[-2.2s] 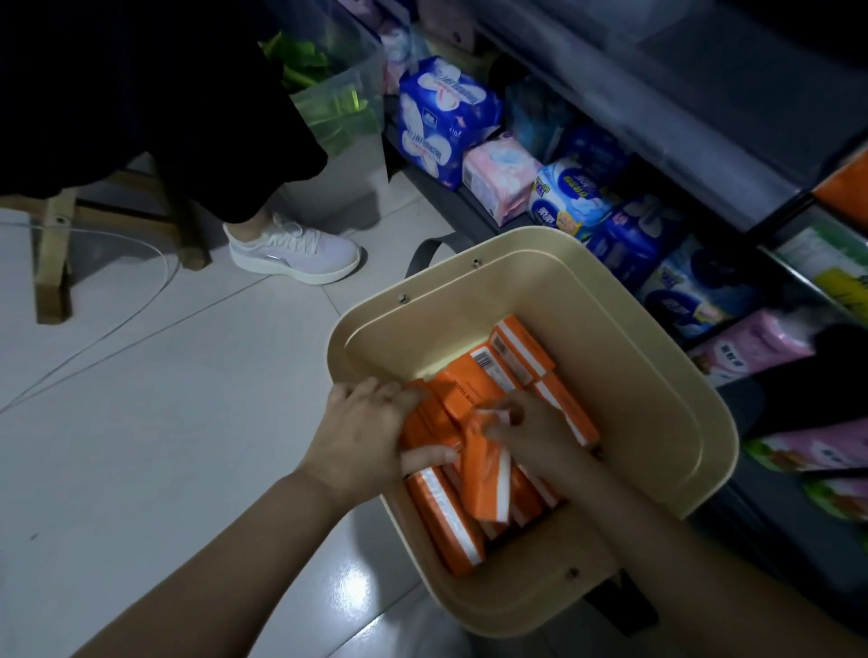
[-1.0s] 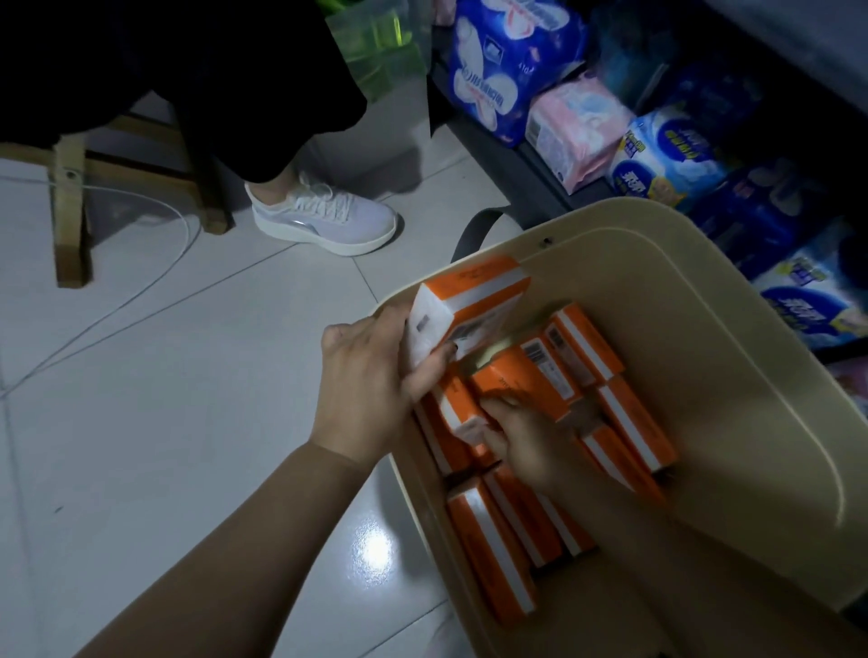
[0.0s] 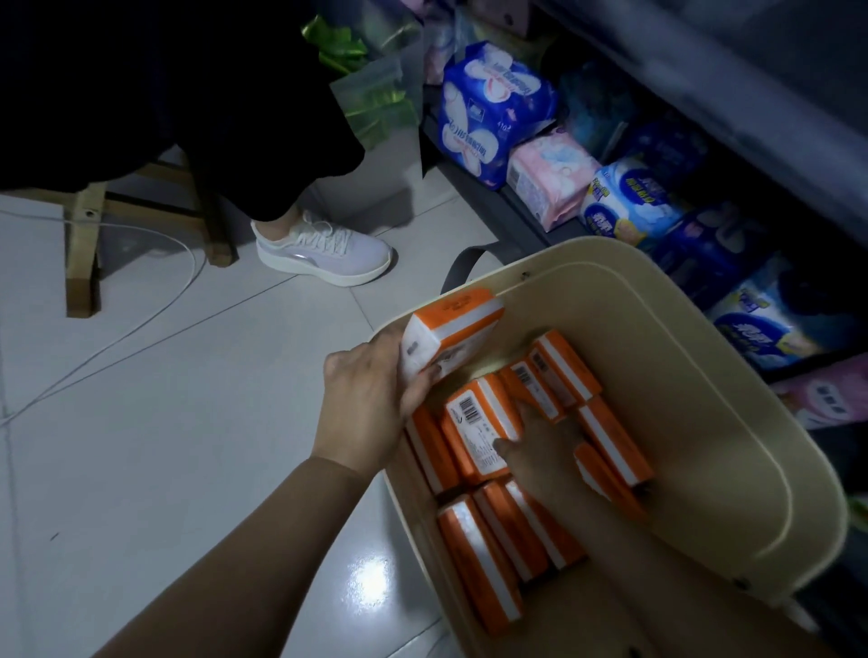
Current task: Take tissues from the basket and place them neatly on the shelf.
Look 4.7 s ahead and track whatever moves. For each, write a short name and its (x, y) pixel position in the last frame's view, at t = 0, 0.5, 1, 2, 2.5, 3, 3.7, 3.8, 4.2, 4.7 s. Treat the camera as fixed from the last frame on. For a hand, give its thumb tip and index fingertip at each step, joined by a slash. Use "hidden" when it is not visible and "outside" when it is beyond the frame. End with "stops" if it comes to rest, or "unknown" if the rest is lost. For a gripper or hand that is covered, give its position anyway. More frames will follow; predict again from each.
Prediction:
orange tissue pack: (452, 332) (665, 402) hidden hidden hidden hidden hidden hidden hidden hidden
orange tissue pack: (483, 427) (676, 467) hidden hidden hidden hidden hidden hidden hidden hidden
left hand: (435, 364)/(411, 343) (637, 459)/(634, 397) unknown
right hand: (495, 437)/(510, 398) (688, 436)/(674, 426) unknown

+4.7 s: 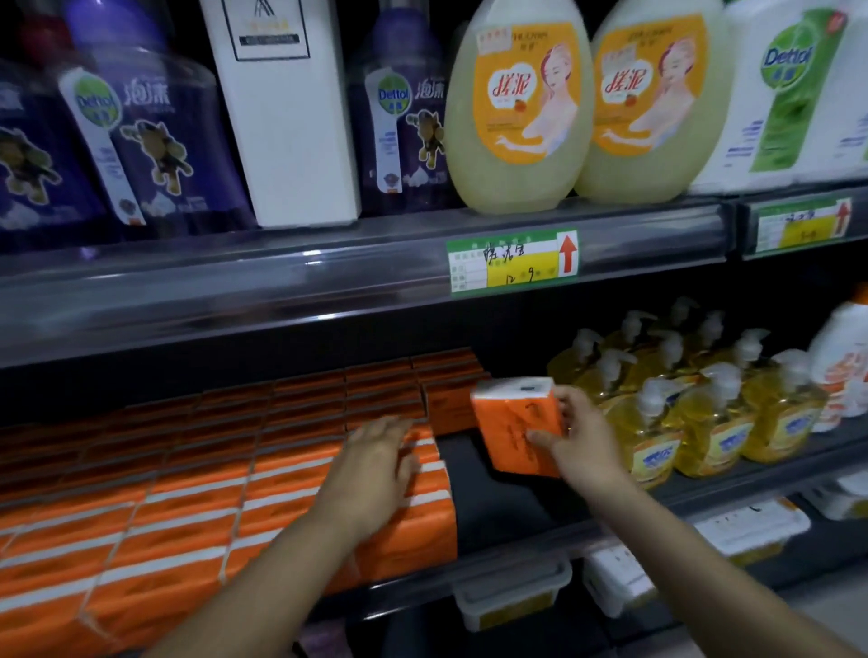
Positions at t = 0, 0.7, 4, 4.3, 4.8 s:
orange tissue pack: (519, 426) (449, 417) hidden hidden hidden
left hand: (417, 447)/(414, 407) (387, 450)/(386, 420) outside outside outside
right hand: (529, 435)/(539, 395) (451, 429)/(450, 412) outside outside outside

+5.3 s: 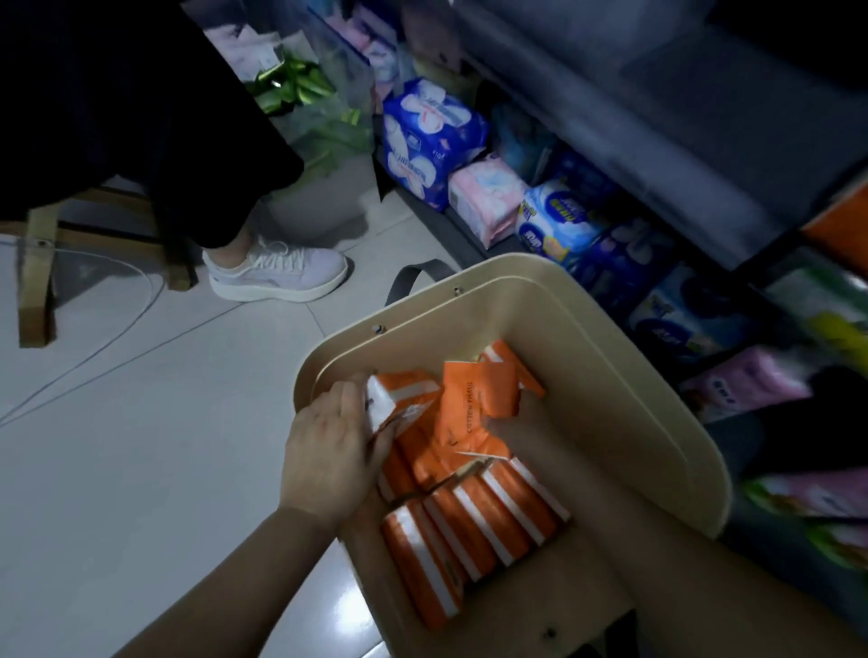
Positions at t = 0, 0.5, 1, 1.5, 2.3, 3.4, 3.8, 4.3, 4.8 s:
orange tissue pack: (403, 399) (506, 373) hidden hidden hidden hidden hidden hidden hidden
orange tissue pack: (479, 406) (710, 422) hidden hidden hidden hidden hidden hidden hidden
left hand: (394, 421)/(367, 395) (551, 394)/(459, 350) unknown
right hand: (478, 417)/(494, 389) (662, 451)/(652, 405) unknown

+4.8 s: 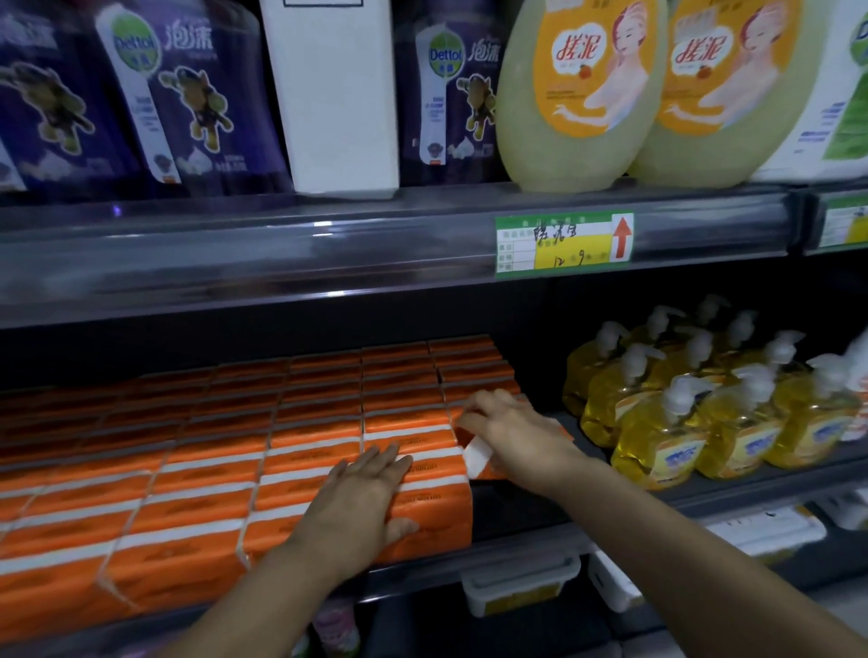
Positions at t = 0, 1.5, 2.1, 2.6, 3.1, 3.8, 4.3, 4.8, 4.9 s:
orange tissue pack: (507, 449) (513, 426) hidden hidden hidden hidden hidden hidden hidden
left hand: (420, 515)/(414, 439) (335, 548)/(336, 487) outside outside outside outside outside outside outside
right hand: (480, 444)/(453, 413) (457, 467)/(447, 430) outside outside outside outside unknown

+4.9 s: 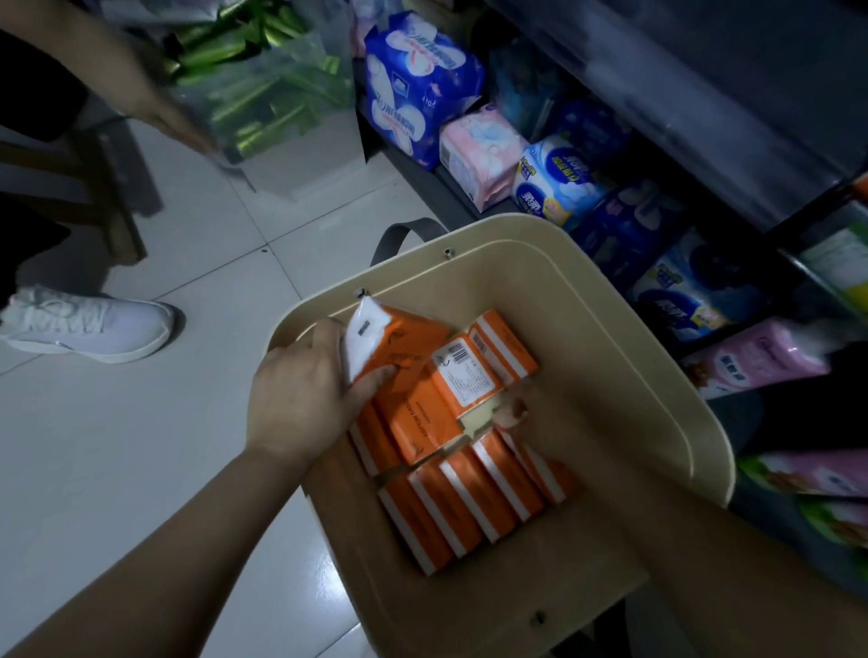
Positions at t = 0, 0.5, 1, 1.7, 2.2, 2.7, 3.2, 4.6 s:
orange tissue pack: (396, 346) (458, 433) hidden hidden hidden hidden hidden hidden
orange tissue pack: (545, 459) (530, 416) outside hidden hidden hidden hidden hidden
left hand: (391, 368)/(338, 348) (458, 415)/(422, 344) unknown
right hand: (502, 419)/(505, 407) (582, 370)/(573, 362) unknown

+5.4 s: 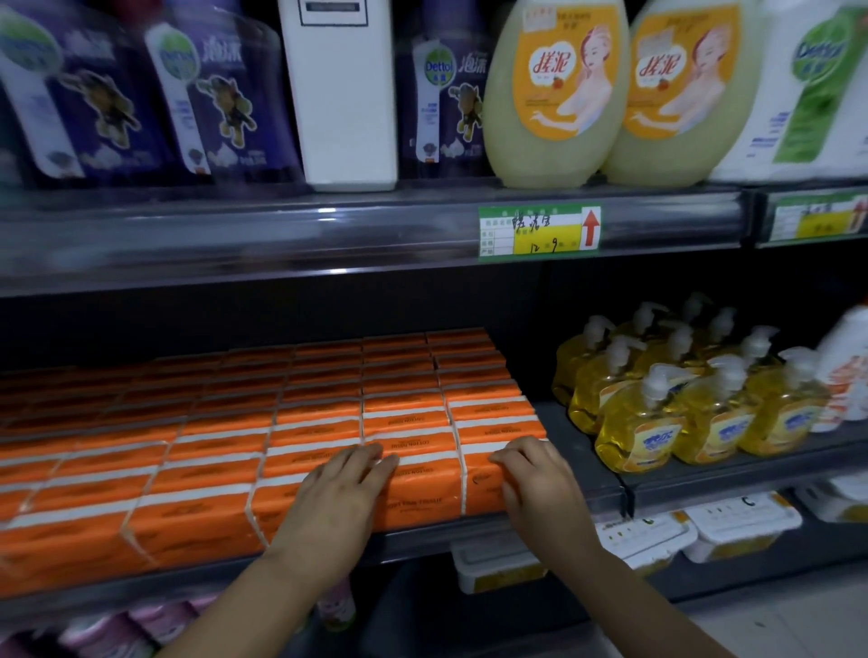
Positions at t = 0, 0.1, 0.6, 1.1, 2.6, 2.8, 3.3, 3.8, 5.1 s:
orange tissue pack: (502, 475) (502, 472) (488, 491) hidden hidden hidden hidden hidden hidden
left hand: (354, 544)/(389, 470) (349, 539)/(382, 469) outside outside outside outside outside outside outside
right hand: (513, 486)/(495, 461) (507, 489)/(493, 461) (280, 540)/(270, 510) outside outside outside outside outside outside

